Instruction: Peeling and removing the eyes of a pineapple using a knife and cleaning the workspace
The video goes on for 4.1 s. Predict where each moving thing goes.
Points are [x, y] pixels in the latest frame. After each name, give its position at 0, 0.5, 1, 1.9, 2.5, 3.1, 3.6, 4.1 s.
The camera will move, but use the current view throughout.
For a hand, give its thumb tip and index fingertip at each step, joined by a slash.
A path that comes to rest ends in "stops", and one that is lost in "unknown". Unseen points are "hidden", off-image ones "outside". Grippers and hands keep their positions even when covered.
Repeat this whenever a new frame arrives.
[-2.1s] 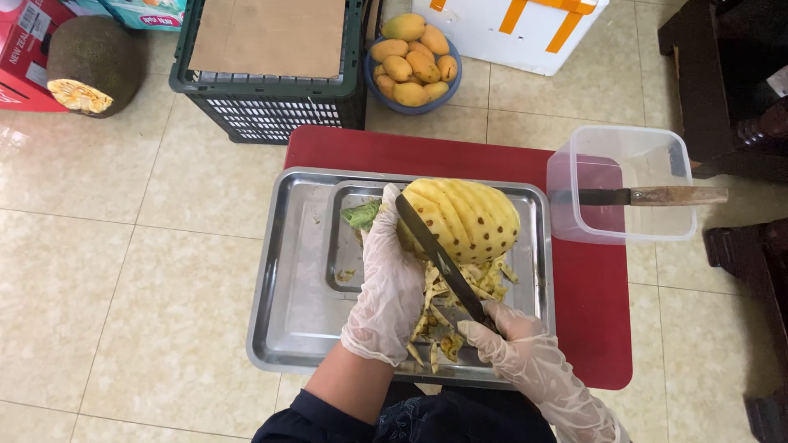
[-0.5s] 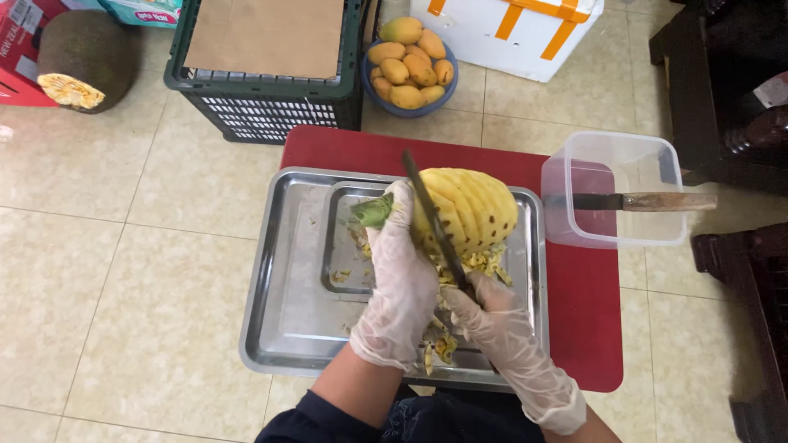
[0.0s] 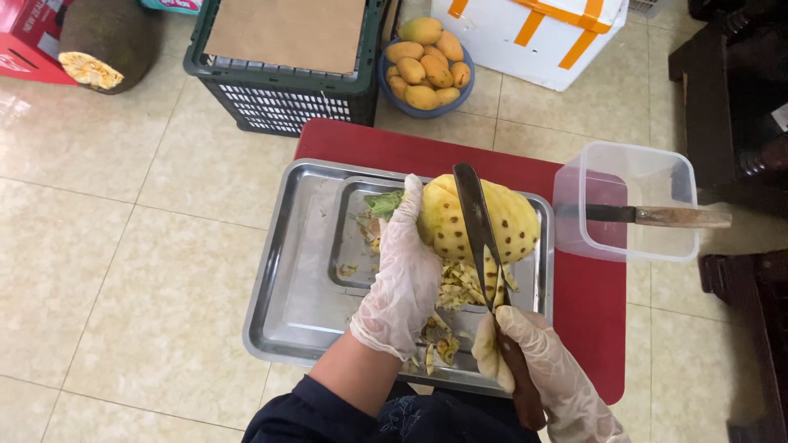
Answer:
peeled yellow pineapple: [474, 219] [476, 224] [483, 232] [444, 237] [430, 233] [477, 254] [467, 246] [444, 234]
long knife with dark brown handle: [495, 295] [491, 294] [484, 273] [507, 260] [505, 290] [524, 247] [530, 249] [475, 303]
left hand: [409, 176]/[416, 193] [411, 178]/[432, 194] [431, 192]/[421, 195] [393, 204]/[380, 207] [382, 199]/[364, 205] [432, 221]/[409, 214] [395, 212]/[404, 195] [384, 214]/[384, 205]
right hand: [499, 305]/[477, 347] [494, 301]/[476, 349] [488, 281]/[469, 334] [505, 260]/[487, 294] [512, 286]/[491, 317] [537, 248]/[501, 250] [528, 252]/[507, 274] [473, 333]/[465, 332]

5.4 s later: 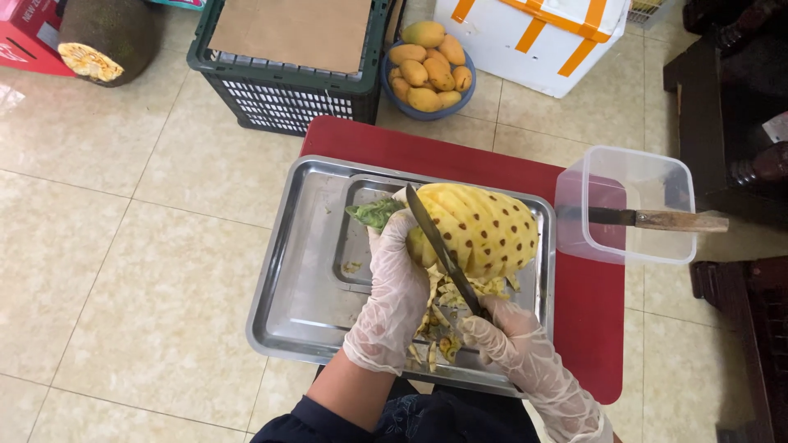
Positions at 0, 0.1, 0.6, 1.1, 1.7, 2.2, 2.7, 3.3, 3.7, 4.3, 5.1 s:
peeled yellow pineapple: [470, 230] [471, 229] [470, 226] [464, 224] [467, 227] [473, 232] [457, 227] [462, 215] [464, 214] [479, 219] [481, 218]
long knife with dark brown handle: [465, 288] [465, 285] [474, 293] [474, 285] [483, 290] [479, 281] [519, 284] [477, 289] [473, 279] [480, 281] [507, 280]
left hand: [412, 218]/[394, 202] [415, 215]/[393, 197] [426, 220]/[407, 195] [415, 208]/[396, 188] [414, 208]/[390, 197] [427, 217]/[407, 200] [406, 211]/[392, 197] [404, 199]/[402, 188] [403, 202]/[400, 189] [419, 209]/[410, 187] [421, 200]/[414, 184]
right hand: [467, 321]/[461, 317] [471, 318]/[464, 321] [477, 320]/[474, 336] [472, 315]/[462, 323] [497, 300]/[466, 350] [489, 288]/[463, 345] [509, 306]/[498, 341] [480, 319]/[470, 304] [473, 307]/[477, 322] [481, 308]/[474, 317] [514, 309]/[483, 345]

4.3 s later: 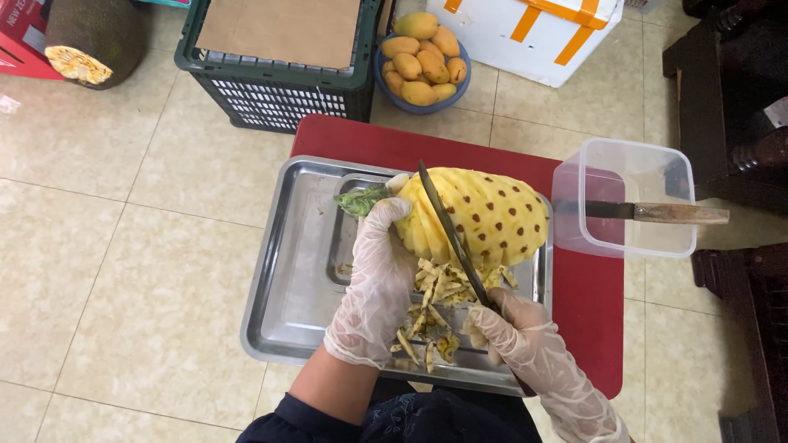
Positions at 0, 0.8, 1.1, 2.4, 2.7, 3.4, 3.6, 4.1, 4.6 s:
peeled yellow pineapple: [469, 217] [471, 215] [467, 216] [449, 214] [450, 212] [451, 213] [458, 220] [466, 219] [466, 219]
long knife with dark brown handle: [473, 278] [499, 279] [495, 288] [485, 293] [485, 292] [485, 293] [475, 278] [474, 268] [483, 277]
left hand: [407, 208]/[397, 185] [409, 199]/[402, 182] [405, 198]/[399, 181] [387, 197]/[389, 185] [385, 196]/[384, 191] [384, 202]/[385, 191] [390, 209]/[382, 196] [397, 215]/[388, 193] [403, 204]/[398, 192]
right hand: [474, 307]/[468, 315] [506, 308]/[476, 345] [509, 303]/[475, 350] [492, 324]/[488, 320] [490, 324]/[482, 307] [492, 325]/[481, 313] [483, 315]/[485, 316] [476, 294]/[472, 307] [479, 310]/[479, 322]

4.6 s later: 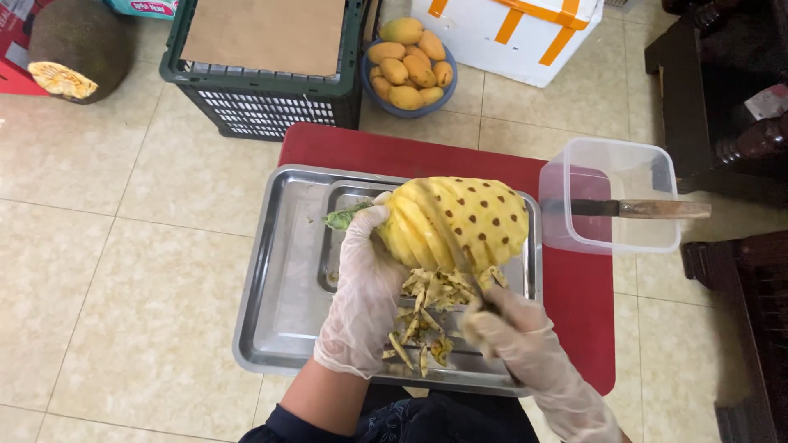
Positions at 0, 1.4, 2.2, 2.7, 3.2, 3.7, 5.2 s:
peeled yellow pineapple: [452, 224] [452, 221] [446, 222] [445, 223] [444, 223] [439, 222] [434, 227]
long knife with dark brown handle: [470, 281] [486, 277] [499, 265] [481, 297] [468, 287] [463, 271] [516, 271]
left hand: [388, 211]/[383, 199] [385, 208]/[387, 191] [401, 217]/[393, 185] [389, 219]/[381, 190] [387, 220]/[381, 191] [385, 227]/[370, 197] [385, 225]/[373, 201]
right hand: [468, 314]/[468, 325] [493, 297]/[471, 344] [511, 281]/[481, 335] [483, 322]/[478, 337] [462, 308]/[466, 309] [462, 290]/[454, 318] [526, 289]/[491, 335]

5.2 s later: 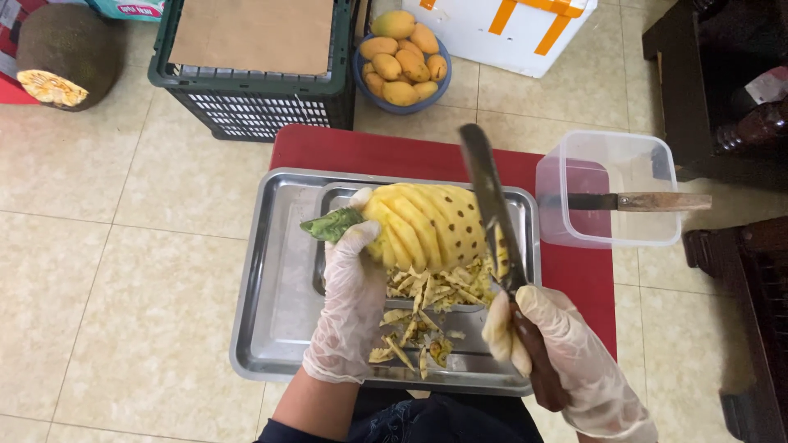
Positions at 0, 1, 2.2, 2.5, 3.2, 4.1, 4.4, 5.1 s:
peeled yellow pineapple: [426, 226] [409, 214] [414, 211] [426, 223] [433, 231] [421, 226] stops
long knife with dark brown handle: [510, 268] [502, 337] [503, 328] [465, 313] [452, 297] [499, 306] [484, 310] [484, 310]
left hand: [375, 226]/[363, 202] [345, 221]/[338, 197] [347, 220]/[340, 199] [361, 228]/[354, 208] [368, 236]/[359, 210] [356, 221]/[359, 208] stops
right hand: [520, 287]/[487, 334] [497, 356]/[486, 374] [489, 351]/[479, 350] [471, 339]/[467, 333] [456, 326]/[445, 296] [492, 332]/[488, 322] [487, 331]/[501, 344] [487, 334]/[487, 337]

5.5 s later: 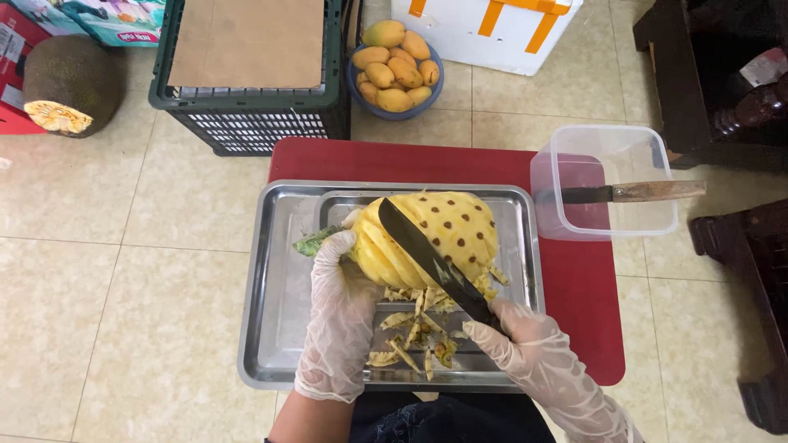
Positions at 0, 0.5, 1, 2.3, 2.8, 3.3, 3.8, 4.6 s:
peeled yellow pineapple: [422, 240] [432, 243] [418, 234] [433, 242] [435, 248] [432, 245] [404, 224] [409, 231]
long knife with dark brown handle: [467, 297] [458, 280] [495, 301] [479, 279] [480, 283] [473, 275] [506, 300] [481, 293]
left hand: [355, 238]/[350, 225] [365, 244]/[360, 219] [351, 225]/[352, 211] [364, 234]/[355, 221] [368, 241]/[362, 223] [374, 241]/[367, 215] [341, 221]/[340, 210] [345, 225]/[351, 213]
right hand: [472, 324]/[473, 314] [461, 306]/[451, 313] [511, 311]/[487, 367] [489, 289]/[464, 343] [490, 294]/[462, 342] [479, 280]/[460, 337] [492, 310]/[485, 321] [487, 317]/[477, 303]

